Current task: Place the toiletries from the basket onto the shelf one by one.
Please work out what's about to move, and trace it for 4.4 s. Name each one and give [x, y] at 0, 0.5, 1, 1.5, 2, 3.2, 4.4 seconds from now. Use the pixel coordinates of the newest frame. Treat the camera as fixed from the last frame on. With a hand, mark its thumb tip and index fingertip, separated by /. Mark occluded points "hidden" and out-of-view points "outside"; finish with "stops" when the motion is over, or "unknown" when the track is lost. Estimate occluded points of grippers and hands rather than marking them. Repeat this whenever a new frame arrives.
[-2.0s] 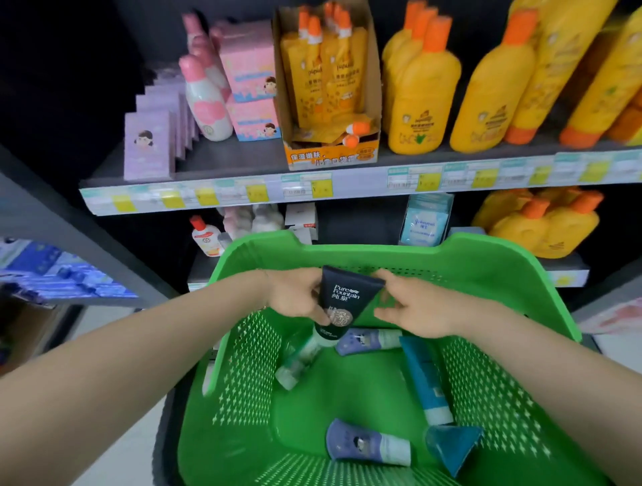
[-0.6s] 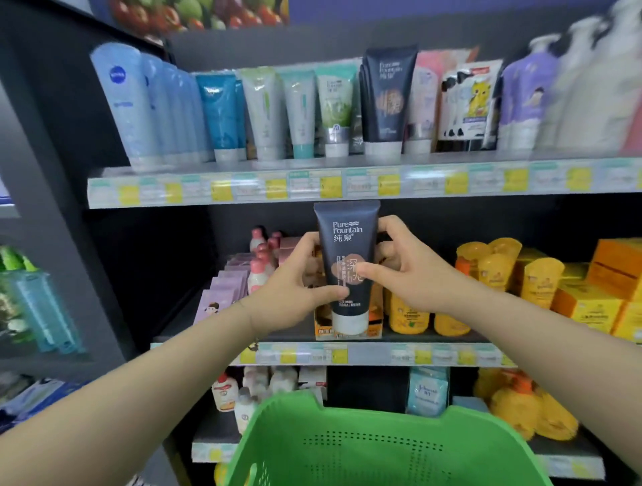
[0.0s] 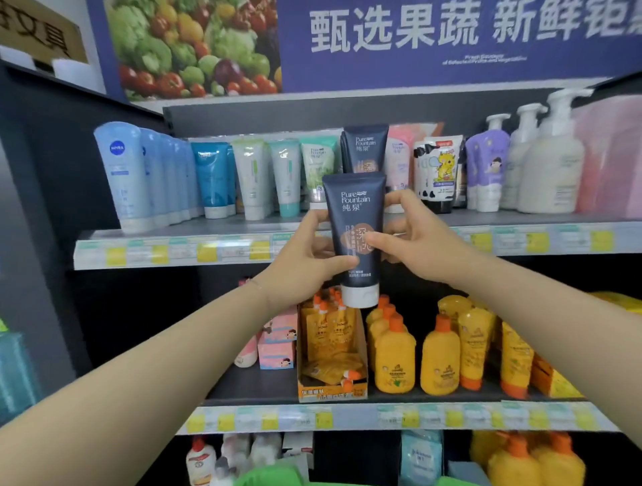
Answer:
dark navy Pure Fountain tube: [357, 236] [372, 161] [370, 170] stops
left hand: [354, 259]/[346, 219] [367, 179]/[357, 137] [369, 180]/[360, 147] [374, 182]/[355, 154] [350, 188]/[344, 168] [350, 400]/[344, 384] outside
right hand: [366, 233]/[374, 208] [380, 152]/[391, 126] [378, 159]/[381, 135] [380, 162]/[387, 150] [373, 180]/[372, 172] [371, 402]/[380, 398] outside

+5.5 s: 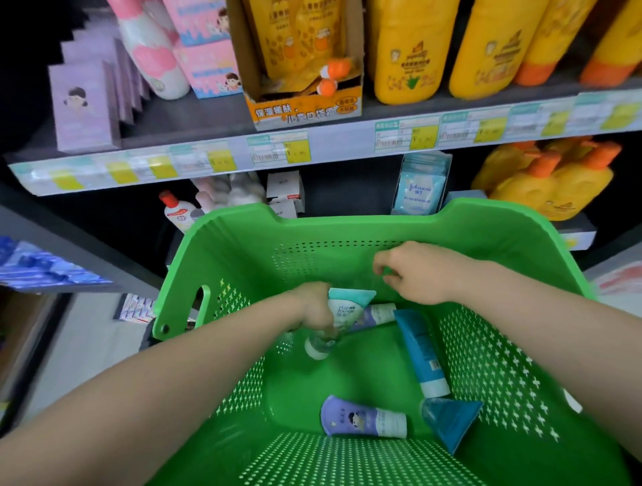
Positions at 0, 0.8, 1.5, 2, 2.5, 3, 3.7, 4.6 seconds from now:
green and white Pure Fountain tube: [339, 317] [336, 211] hidden hidden hidden hidden hidden hidden
left hand: [333, 333]/[336, 305] [334, 236]/[340, 197] [313, 48]/outside unknown
right hand: [387, 274]/[376, 273] [341, 252]/[335, 194] [323, 12]/outside unknown

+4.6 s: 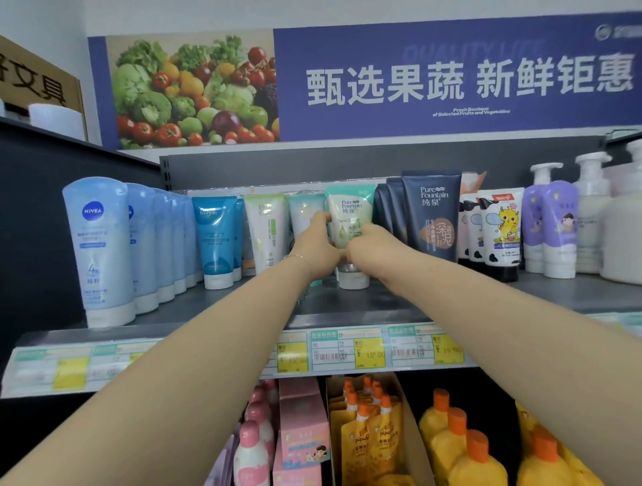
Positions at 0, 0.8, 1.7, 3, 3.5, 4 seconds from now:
left hand: [348, 254]/[337, 221] [322, 301]/[320, 291] outside unknown
right hand: [351, 252]/[347, 233] [357, 307]/[357, 287] outside outside outside outside

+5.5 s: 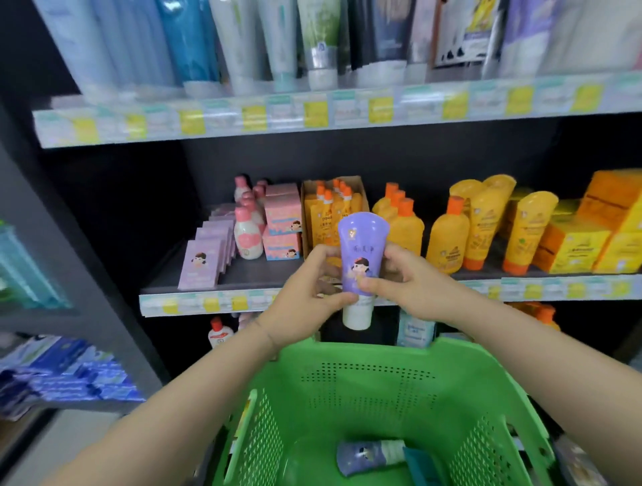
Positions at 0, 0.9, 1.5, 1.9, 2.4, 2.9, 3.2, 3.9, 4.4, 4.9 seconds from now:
purple cartoon tube with white cap: [361, 267] [410, 156] [540, 94] [621, 5] outside [561, 1] [563, 0] [560, 6] stops
left hand: [359, 295]/[351, 259] [408, 183]/[403, 144] [537, 123]/[530, 81] [615, 43]/outside outside [561, 26]/outside [566, 25]/[531, 2] [542, 21]/[528, 13] [434, 116]/[418, 105] [349, 232]/[337, 222]
right hand: [357, 282]/[352, 255] [408, 165]/[413, 141] [535, 106]/[539, 97] [614, 19]/[634, 6] outside [562, 27]/[544, 30] [561, 29]/[551, 31] [561, 11]/[583, 9] [457, 104]/[457, 102] [365, 225]/[364, 213]

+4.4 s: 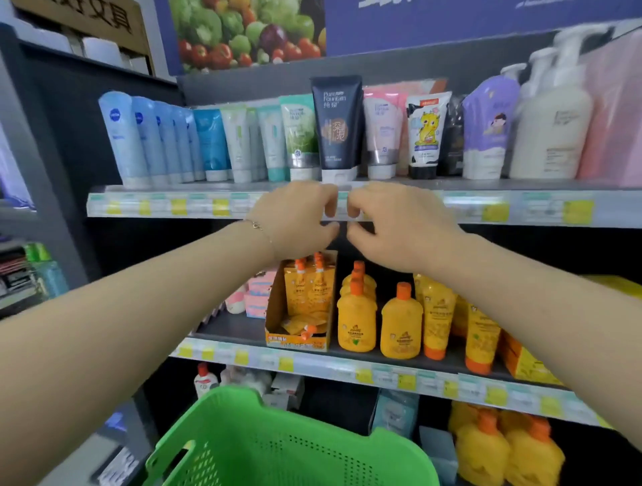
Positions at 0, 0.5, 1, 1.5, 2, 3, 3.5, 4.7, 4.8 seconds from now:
teal blue tube with white cap: hidden outside outside outside outside outside outside [249, 348] [246, 332]
left hand: [342, 219]/[334, 208] [283, 304]/[278, 293] [289, 399]/[287, 386] outside outside outside outside [308, 359]/[292, 331] [301, 340]/[290, 317]
right hand: [343, 214]/[351, 211] [288, 300]/[296, 289] [295, 386]/[307, 384] [319, 476]/[326, 468] outside [333, 484]/[342, 475] outside/[328, 485] [290, 286]/[298, 299] [288, 262]/[293, 284]

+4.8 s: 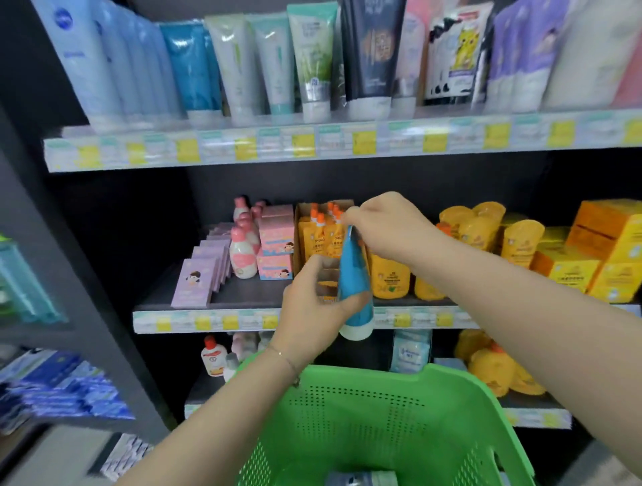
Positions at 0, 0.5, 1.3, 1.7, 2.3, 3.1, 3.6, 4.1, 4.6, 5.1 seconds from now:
teal blue tube with white cap: [354, 284] [324, 222] [314, 162] [292, 136] [170, 65] [163, 28] [166, 36] [172, 50] [166, 50] [168, 55]
left hand: [369, 291]/[350, 269] [325, 232]/[328, 208] [320, 197]/[293, 144] [298, 171]/[275, 117] [183, 100]/[153, 46] [176, 49]/[152, 24] [169, 59]/[182, 46] [200, 76]/[193, 65] [199, 72]/[191, 71] [194, 89]/[196, 75]
right hand: [343, 208]/[355, 232] [335, 220]/[326, 190] [315, 175]/[327, 121] [297, 150]/[306, 96] [182, 82]/[199, 56] [186, 8]/[180, 32] [180, 12]/[182, 47] [167, 16]/[177, 57] [171, 21]/[178, 62] [202, 71]/[216, 76]

